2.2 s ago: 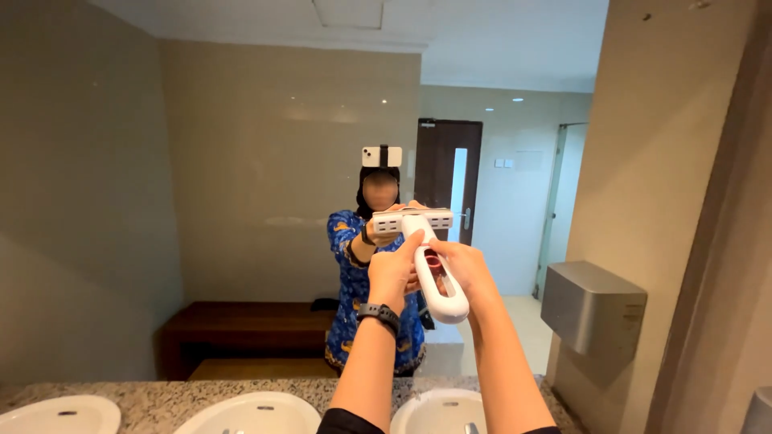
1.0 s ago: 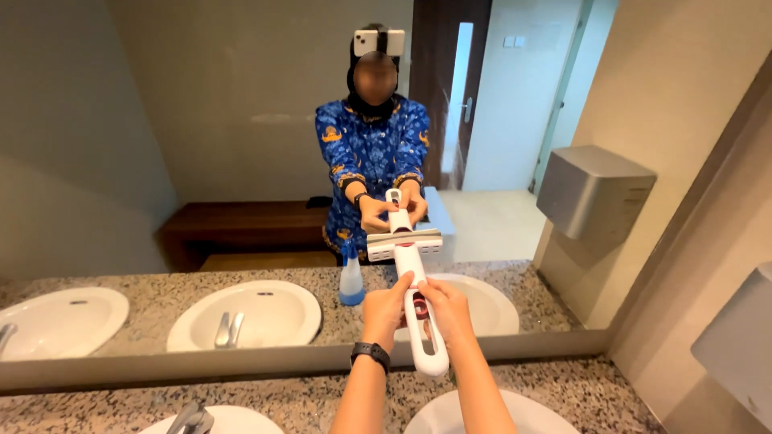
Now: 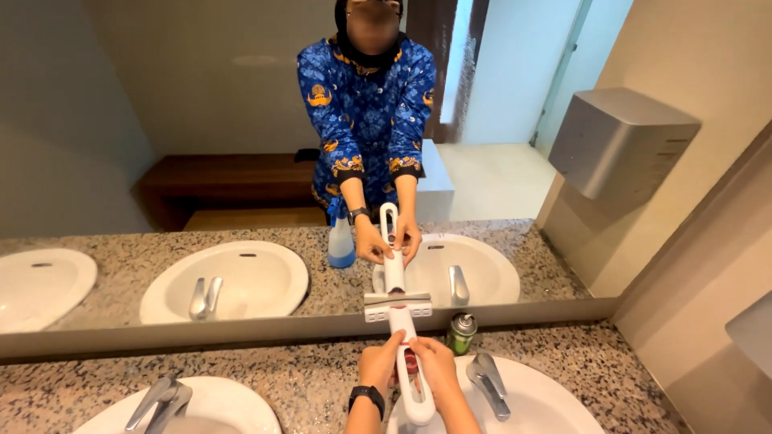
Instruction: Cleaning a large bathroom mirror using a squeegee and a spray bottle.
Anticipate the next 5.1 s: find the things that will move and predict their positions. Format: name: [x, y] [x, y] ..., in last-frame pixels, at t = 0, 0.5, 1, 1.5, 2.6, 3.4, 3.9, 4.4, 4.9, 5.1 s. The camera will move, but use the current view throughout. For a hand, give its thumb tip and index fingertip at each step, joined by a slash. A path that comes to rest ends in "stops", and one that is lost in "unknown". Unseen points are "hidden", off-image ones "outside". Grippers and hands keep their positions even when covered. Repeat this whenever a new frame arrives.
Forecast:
white squeegee: [405, 344] [419, 364] [454, 321] [489, 189] [489, 172] [465, 280] [459, 322] [466, 348] [457, 380] [450, 389]
left hand: [402, 330]/[405, 350] [413, 341]/[407, 372] [448, 297]/[445, 325] [480, 160]/[477, 195] [483, 144]/[478, 174] [458, 256]/[458, 278] [452, 299]/[455, 323] [460, 326]/[463, 346] [449, 357]/[453, 376] [443, 366]/[444, 387]
right hand: [414, 339]/[408, 342] [425, 353]/[418, 361] [462, 309]/[454, 317] [504, 177]/[488, 185] [507, 156]/[496, 178] [476, 268]/[465, 275] [471, 312]/[461, 316] [477, 339]/[468, 334] [466, 372]/[461, 363] [458, 379]/[453, 375]

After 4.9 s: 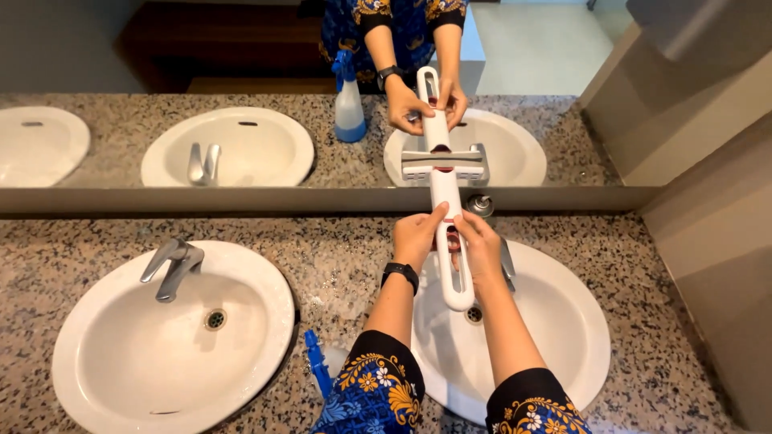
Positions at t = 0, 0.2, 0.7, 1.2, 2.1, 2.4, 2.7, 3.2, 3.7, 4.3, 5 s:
white squeegee: [449, 224] [441, 233] [450, 233] [515, 188] outside outside outside [598, 67] [523, 160] [495, 204] [494, 209]
left hand: [444, 204]/[445, 222] [437, 213]/[437, 233] [442, 211]/[442, 229] [508, 150]/[508, 167] outside outside outside [606, 22]/[585, 62] [519, 136]/[519, 145] [492, 181]/[493, 195] [488, 189]/[487, 202]
right hand: [458, 215]/[455, 210] [450, 223]/[445, 222] [458, 222]/[450, 229] [542, 153]/[510, 168] outside outside outside [613, 18]/[584, 34] [531, 135]/[520, 153] [501, 180]/[494, 194] [499, 189]/[493, 205]

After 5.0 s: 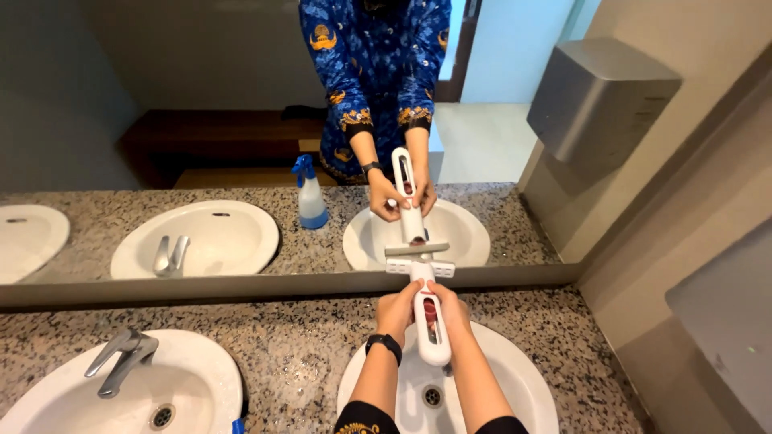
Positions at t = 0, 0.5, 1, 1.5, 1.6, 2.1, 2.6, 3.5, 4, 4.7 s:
white squeegee: [427, 301] [428, 240] [403, 87] [397, 91] [398, 117] [385, 216] [383, 275] [406, 320] [453, 313] [514, 283]
left hand: [419, 283]/[421, 295] [414, 213]/[422, 227] [376, 40]/[389, 76] [374, 54]/[380, 85] [378, 78]/[379, 110] [370, 187]/[376, 204] [370, 252]/[376, 265] [392, 296]/[392, 321] [429, 313]/[437, 290] [494, 281]/[508, 267]
right hand: [431, 282]/[427, 298] [437, 215]/[426, 232] [414, 42]/[395, 66] [407, 56]/[390, 80] [405, 80]/[391, 103] [394, 186]/[384, 203] [388, 252]/[382, 269] [409, 299]/[405, 315] [455, 285]/[447, 298] [507, 249]/[502, 266]

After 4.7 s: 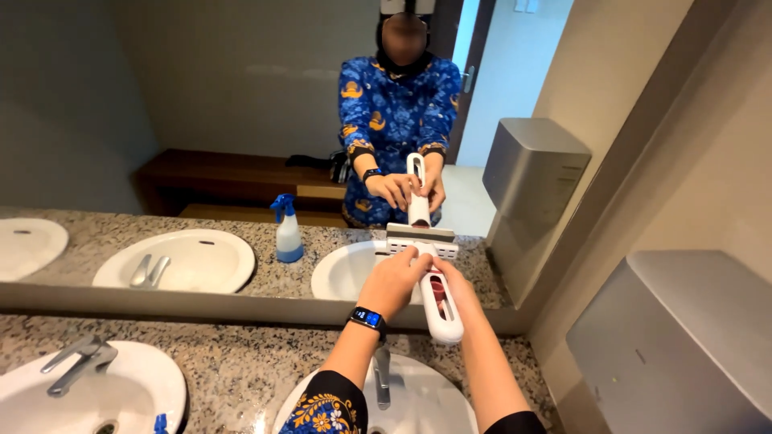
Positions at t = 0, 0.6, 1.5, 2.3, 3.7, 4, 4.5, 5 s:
white squeegee: [434, 282] [435, 226] [412, 199] [394, 294] [416, 314] [449, 248] [494, 160] [483, 152]
left hand: [413, 273]/[422, 262] [418, 198]/[426, 218] [402, 166]/[406, 178] [387, 266]/[390, 275] [405, 289]/[404, 297] [435, 219]/[435, 233] [483, 128]/[481, 145] [473, 120]/[469, 137]
right hand: [437, 259]/[433, 273] [440, 199]/[429, 216] [418, 166]/[410, 185] [399, 268]/[392, 286] [416, 292]/[408, 299] [450, 220]/[442, 236] [499, 128]/[485, 144] [488, 119]/[475, 138]

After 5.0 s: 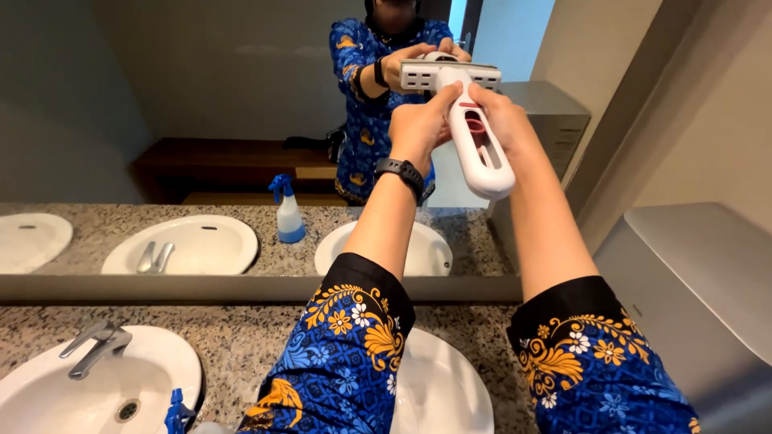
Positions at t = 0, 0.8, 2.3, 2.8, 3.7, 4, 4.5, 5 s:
white squeegee: [469, 118] [451, 195] [410, 300] [422, 302] [501, 139] [508, 102] [506, 133] [489, 206]
left hand: [456, 84]/[454, 103] [441, 167]/[441, 182] [404, 282]/[405, 298] [415, 280]/[416, 291] [494, 100]/[494, 124] [501, 61]/[493, 77] [500, 94]/[495, 112] [483, 175]/[482, 189]
right hand: [473, 83]/[462, 104] [455, 167]/[448, 182] [411, 279]/[409, 295] [424, 281]/[421, 298] [509, 105]/[497, 129] [517, 66]/[504, 94] [513, 97]/[499, 119] [494, 178]/[486, 195]

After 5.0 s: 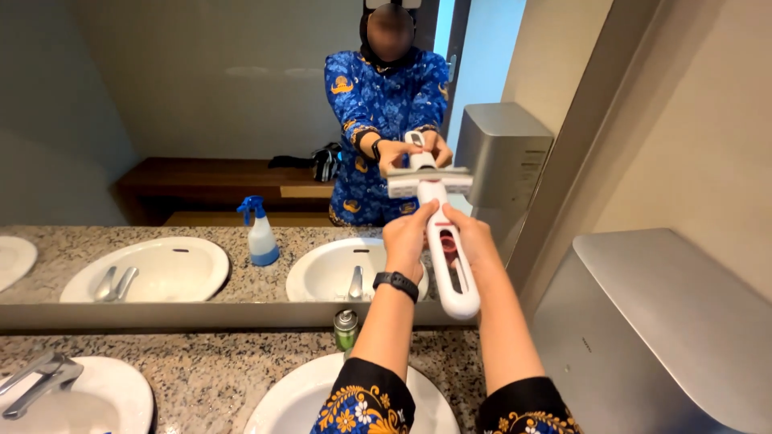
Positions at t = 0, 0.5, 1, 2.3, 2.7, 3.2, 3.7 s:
white squeegee: [442, 233] [427, 295] [416, 336] [152, 383] [144, 423] [164, 367] [304, 293]
spray bottle with blue trigger: [128, 419] [128, 419] hidden outside outside outside outside
left hand: [434, 203]/[434, 216] [419, 269]/[418, 283] [408, 314]/[409, 330] [139, 355]/[153, 363] [132, 401]/[144, 412] [152, 341]/[166, 350] [295, 261]/[307, 266]
right hand: [446, 205]/[440, 221] [429, 272]/[426, 290] [418, 315]/[415, 332] outside outside [201, 371]/[213, 351] [425, 315]/[423, 297]

